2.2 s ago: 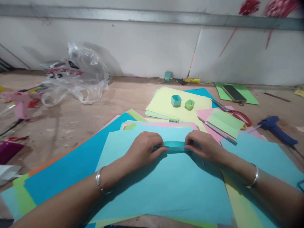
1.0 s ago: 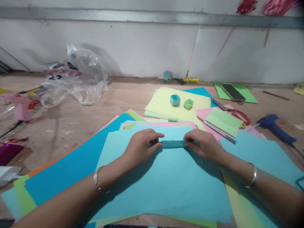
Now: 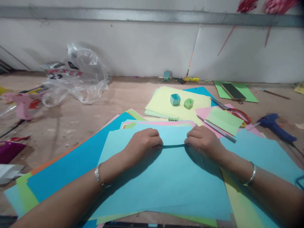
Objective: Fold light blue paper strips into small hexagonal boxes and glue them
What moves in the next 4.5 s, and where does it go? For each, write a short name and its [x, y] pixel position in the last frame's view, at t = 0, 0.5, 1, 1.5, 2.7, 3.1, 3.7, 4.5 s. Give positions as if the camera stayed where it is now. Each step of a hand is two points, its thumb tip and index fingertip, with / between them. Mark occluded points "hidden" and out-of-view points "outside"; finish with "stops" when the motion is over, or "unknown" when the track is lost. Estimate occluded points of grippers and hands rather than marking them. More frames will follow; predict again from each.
light blue paper strip: [173, 142] [174, 144] [174, 142] [174, 143] [176, 143] [179, 144] [179, 147] [175, 144]
left hand: [159, 142]/[160, 147] [158, 143]/[161, 148] [158, 141]/[158, 145] [159, 145]/[158, 148] [159, 148]/[163, 146] [167, 151]/[179, 141] [175, 162]/[178, 150] [160, 157]/[162, 149]
right hand: [188, 137]/[188, 144] [191, 139]/[190, 146] [191, 138]/[192, 147] [189, 141]/[193, 150] [190, 142]/[192, 152] stops

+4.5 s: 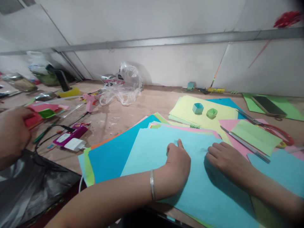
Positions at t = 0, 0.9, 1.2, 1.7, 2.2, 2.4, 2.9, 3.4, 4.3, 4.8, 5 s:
light blue paper strip: [196, 149] [198, 145] [197, 140] [195, 141] [195, 145] [196, 145] [199, 148] [207, 135] [200, 158] stops
left hand: [180, 159]/[181, 152] [184, 147]/[183, 141] [177, 139]/[177, 144] [177, 139]/[176, 145] [179, 144]/[178, 148] [182, 153]/[184, 156] [189, 152]/[193, 147] [205, 129]/[202, 133] [216, 149]/[214, 153] [216, 151]/[213, 155] [218, 152]/[215, 156]
right hand: [214, 151]/[215, 163] [218, 145]/[213, 149] [216, 145]/[212, 150] [214, 146]/[213, 153] [212, 148]/[214, 156] [212, 148]/[213, 156] [214, 149]/[214, 158] [222, 143]/[220, 153] [213, 137]/[214, 144] [211, 139]/[212, 144] [212, 140]/[211, 143]

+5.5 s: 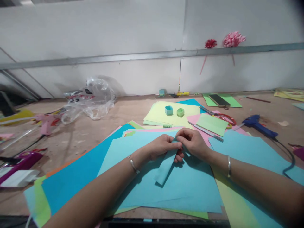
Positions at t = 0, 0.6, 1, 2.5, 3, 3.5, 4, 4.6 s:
light blue paper strip: [168, 162] [165, 163] [174, 142] [175, 128] [174, 128] [173, 132] [171, 138] [172, 141]
left hand: [185, 145]/[181, 152] [183, 147]/[180, 151] [185, 146]/[180, 150] [168, 132]/[167, 135] [168, 131]/[170, 131] [172, 135]/[171, 135] [169, 139]/[167, 139] [166, 142]/[176, 138]
right hand: [178, 138]/[177, 140] [177, 139]/[176, 141] [181, 129]/[182, 128] [183, 127]/[182, 121] [183, 128]/[180, 130] [185, 129]/[180, 131] [181, 133]/[179, 135] [183, 135]/[180, 138]

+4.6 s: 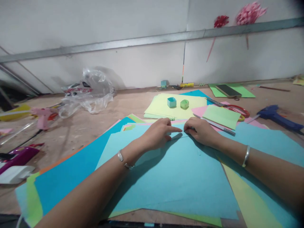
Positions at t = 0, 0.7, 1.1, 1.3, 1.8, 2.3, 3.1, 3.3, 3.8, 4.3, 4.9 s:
light blue paper strip: [176, 135] [177, 135] [172, 136] [171, 136] [172, 126] [171, 136] [171, 131] [171, 138] [171, 127] [171, 130] [172, 131]
left hand: [169, 136]/[180, 132] [167, 145]/[167, 150] [162, 143]/[152, 151] [149, 147]/[149, 152] [156, 124]/[159, 127] [165, 139]/[166, 133] [163, 135]/[167, 130] [162, 133]/[164, 136] [159, 132]/[156, 132] [159, 131]/[159, 135] [164, 136]/[161, 139]
right hand: [188, 129]/[185, 132] [188, 130]/[186, 135] [188, 130]/[186, 135] [189, 130]/[187, 135] [188, 125]/[182, 125] [182, 138]/[178, 134] [182, 132]/[177, 132] [183, 132]/[177, 132] [181, 131]/[177, 122] [183, 130]/[182, 133] [184, 131]/[183, 137]

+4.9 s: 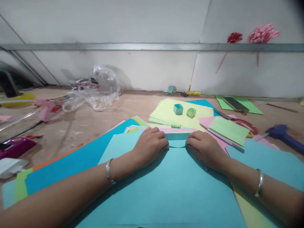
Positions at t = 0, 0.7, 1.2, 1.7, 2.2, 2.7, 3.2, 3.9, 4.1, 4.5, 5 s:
light blue paper strip: [177, 139] [178, 139] [177, 139] [175, 144] [175, 144] [176, 145] [176, 145] [180, 144] [180, 147] [176, 145] [176, 144]
left hand: [168, 145]/[165, 147] [165, 140]/[159, 145] [166, 139]/[157, 144] [161, 146]/[153, 150] [161, 144]/[154, 151] [160, 145]/[155, 151] [161, 145]/[154, 151] [163, 149]/[166, 148] [167, 156]/[174, 151] [158, 162]/[160, 161] [154, 166]/[161, 157]
right hand: [191, 142]/[188, 147] [189, 139]/[194, 145] [190, 139]/[194, 144] [189, 146]/[195, 151] [189, 146]/[195, 151] [192, 147]/[194, 151] [192, 146]/[194, 149] [192, 151]/[194, 160] [189, 153]/[193, 161] [190, 152]/[194, 162] [191, 152]/[193, 161]

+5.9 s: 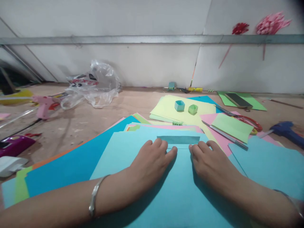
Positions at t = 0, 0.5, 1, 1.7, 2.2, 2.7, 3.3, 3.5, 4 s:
light blue paper strip: [179, 142] [179, 141] [178, 141] [177, 141] [181, 138] [176, 149] [178, 147] [178, 144] [177, 145]
left hand: [162, 157]/[170, 153] [162, 157]/[173, 152] [161, 153]/[171, 148] [147, 161]/[147, 170] [181, 170]/[181, 150] [169, 151]/[175, 150] [170, 155]/[164, 161] [163, 150]/[162, 156] [163, 148]/[161, 153]
right hand: [198, 155]/[196, 159] [210, 152]/[208, 160] [190, 152]/[194, 159] [192, 152]/[193, 159] [192, 154]/[191, 161] [194, 138]/[183, 138] [190, 143]/[187, 148] [189, 144]/[188, 148] [188, 142]/[188, 145]

